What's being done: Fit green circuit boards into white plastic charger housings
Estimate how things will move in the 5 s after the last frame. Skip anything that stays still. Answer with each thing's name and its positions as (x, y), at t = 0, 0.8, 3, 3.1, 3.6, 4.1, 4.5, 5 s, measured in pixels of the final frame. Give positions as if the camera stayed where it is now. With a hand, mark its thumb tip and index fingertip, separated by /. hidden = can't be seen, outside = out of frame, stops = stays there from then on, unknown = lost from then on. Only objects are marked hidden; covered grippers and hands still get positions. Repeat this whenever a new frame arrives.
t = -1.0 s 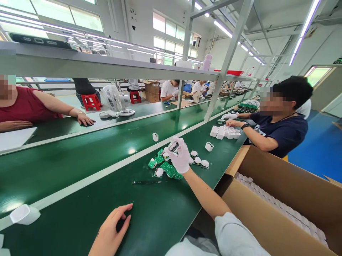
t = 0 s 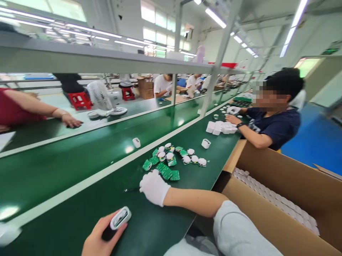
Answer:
white plastic charger housing: (120, 218) (99, 234) hidden (100, 219) (102, 201) (103, 177) (99, 174) (99, 174)
white plastic charger housing: (7, 233) (7, 233) (7, 233) (7, 233) (7, 233) (0, 243) (38, 236) (66, 222)
black tweezers: (134, 190) (130, 192) hidden hidden (134, 203) stops
left hand: (126, 223)/(122, 215) (126, 225)/(124, 209) (105, 216)/(116, 218) (106, 216)/(116, 218) (90, 220)/(90, 209) (22, 247)/outside (44, 231)/(30, 226) (74, 220)/(54, 214)
right hand: (141, 189)/(145, 188) (128, 192)/(134, 188) unknown

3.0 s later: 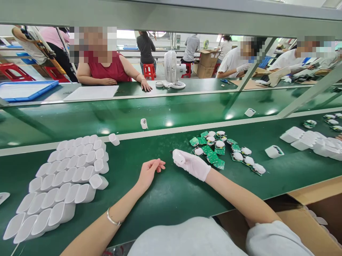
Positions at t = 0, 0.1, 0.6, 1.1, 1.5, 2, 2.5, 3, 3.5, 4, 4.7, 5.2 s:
white plastic charger housing: hidden (180, 157) (187, 146) (182, 130) (84, 140) stops
white plastic charger housing: (114, 139) (114, 139) (114, 139) (113, 141) (126, 148) (136, 149) (139, 151) (147, 152) (159, 164) (159, 164) (160, 166) (164, 171)
green circuit board with white cap: hidden hidden hidden hidden hidden (202, 133) (184, 150) (182, 150) (166, 162) (164, 165) (162, 167) (165, 171)
left hand: (161, 159)/(165, 165) (162, 159)/(165, 165) (151, 155)/(151, 149) (121, 149)/(114, 139) (131, 147)/(125, 140) (142, 150)/(133, 141) (144, 152)/(138, 141) (151, 156)/(148, 144) (159, 170)/(163, 150) (156, 170)/(165, 153) (160, 173)/(165, 158) (163, 178)/(170, 163)

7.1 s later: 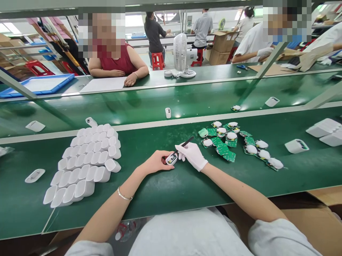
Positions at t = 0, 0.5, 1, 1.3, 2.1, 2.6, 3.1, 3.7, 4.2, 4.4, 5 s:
white plastic charger housing: (172, 159) (172, 159) (171, 159) (172, 159) (172, 159) (172, 159) (172, 159) (172, 160) (167, 163) (175, 136) (163, 126)
white plastic charger housing: hidden hidden hidden hidden hidden hidden hidden (110, 156) (104, 158) (120, 153) (144, 142)
black tweezers: (184, 144) (183, 144) (183, 146) (186, 142) (186, 144) (184, 144) (188, 143) (192, 143) (200, 150) stops
green circuit board with white cap: (236, 108) (236, 108) (236, 108) (236, 108) (236, 108) (236, 108) (236, 108) (236, 108) (236, 108) (236, 108) (154, 118)
left hand: (175, 168)/(177, 161) (175, 168)/(177, 162) (175, 169)/(177, 162) (175, 169)/(177, 162) (176, 169)/(177, 162) (175, 169)/(178, 161) (175, 169)/(178, 161) (161, 162)/(160, 144) (120, 152)/(118, 145) (133, 150)/(132, 140) (148, 144)/(147, 136)
right hand: (174, 146)/(178, 151) (173, 146)/(178, 152) (174, 144)/(179, 152) (175, 144)/(180, 149) (176, 144)/(180, 151) (175, 146)/(177, 149) (178, 146)/(180, 148) (190, 146)/(191, 143) (170, 159)/(170, 165) (173, 132)/(175, 137) (165, 112)/(170, 105)

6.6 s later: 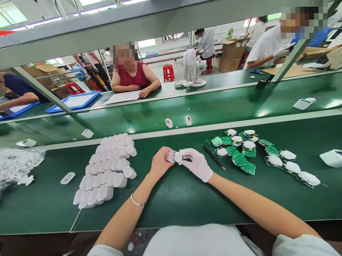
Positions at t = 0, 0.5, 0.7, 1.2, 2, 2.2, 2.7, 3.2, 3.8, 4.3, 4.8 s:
white plastic charger housing: (170, 156) (171, 156) (171, 158) (176, 163) (179, 162) (181, 156) (182, 161) (179, 155) (176, 155) (182, 159) (182, 159)
black tweezers: (214, 158) (214, 158) (214, 158) (214, 158) (214, 158) (214, 158) (214, 158) (214, 158) (199, 149) (202, 147) (198, 146)
green circuit board with white cap: (178, 157) (179, 156) (172, 157) (173, 165) (174, 164) (176, 157) (175, 160) (178, 156) (175, 156) (187, 160) (189, 160)
left hand: (171, 161)/(172, 153) (172, 160)/(173, 154) (174, 162)/(174, 155) (178, 170)/(179, 158) (184, 168)/(185, 154) (183, 162)/(181, 155) (184, 165)/(184, 160) (179, 157)/(179, 159) (179, 159)/(178, 153) (185, 164)/(185, 158) (185, 165)/(185, 158)
right hand: (179, 162)/(180, 155) (180, 160)/(176, 157) (179, 162)/(174, 156) (178, 162)/(174, 163) (180, 161)/(177, 161) (181, 158)/(179, 155) (180, 162)/(182, 165) (184, 154)/(186, 163) (197, 143)/(198, 148) (202, 143)/(199, 146) (197, 142)/(195, 146)

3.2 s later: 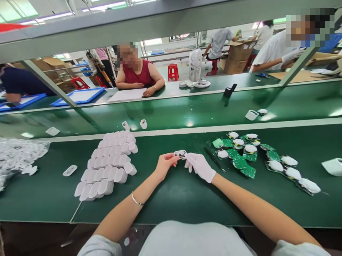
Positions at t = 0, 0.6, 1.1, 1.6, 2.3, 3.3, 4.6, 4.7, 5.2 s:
white plastic charger housing: (180, 154) (177, 155) (184, 159) (184, 159) (185, 160) (182, 161) (163, 121) stops
white plastic charger housing: hidden hidden hidden hidden hidden (122, 163) (165, 169) (166, 165) (172, 151)
black tweezers: (214, 159) (200, 150) (203, 148) (199, 147) (202, 145) (205, 152) stops
green circuit board with white cap: (262, 112) (262, 112) (262, 112) (262, 112) (262, 112) (262, 112) (193, 122) (189, 121) (176, 169)
left hand: (180, 157)/(180, 159) (180, 159)/(179, 152) (185, 164)/(185, 158) (186, 164)/(186, 158) (185, 164)/(185, 157) (182, 165)/(183, 162) (167, 175)/(169, 178) (168, 172)/(169, 174) (160, 147)/(163, 142)
right hand: (185, 154)/(186, 163) (198, 144)/(199, 149) (204, 144)/(200, 147) (199, 142)/(197, 147) (202, 139)/(199, 145) (182, 163)/(178, 160) (191, 120)/(193, 119) (189, 124)/(190, 122) (190, 170)/(186, 163)

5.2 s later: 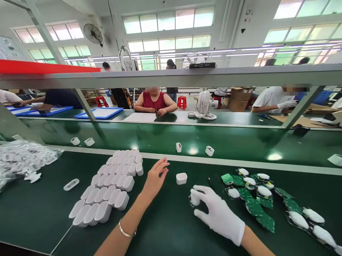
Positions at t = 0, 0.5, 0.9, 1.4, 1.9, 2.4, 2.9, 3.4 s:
white plastic charger housing: (181, 178) (181, 178) (185, 183) (181, 188) (182, 187) (183, 190) (185, 192) (186, 191)
green circuit board with white cap: (194, 199) (197, 205) (233, 208) (203, 187) (208, 195) (204, 195) (210, 195) (218, 204)
left hand: (170, 173)/(174, 167) (176, 181)/(180, 167) (182, 186)/(183, 178) (184, 205)/(187, 179) (185, 197)/(186, 179) (185, 201)/(188, 180) (188, 204)/(190, 180) (188, 196)/(190, 178)
right hand: (200, 205)/(195, 196) (200, 215)/(192, 199) (198, 217)/(195, 200) (207, 201)/(199, 189) (208, 200)/(201, 182) (200, 196)/(200, 186) (204, 196)/(201, 184) (199, 201)/(200, 189)

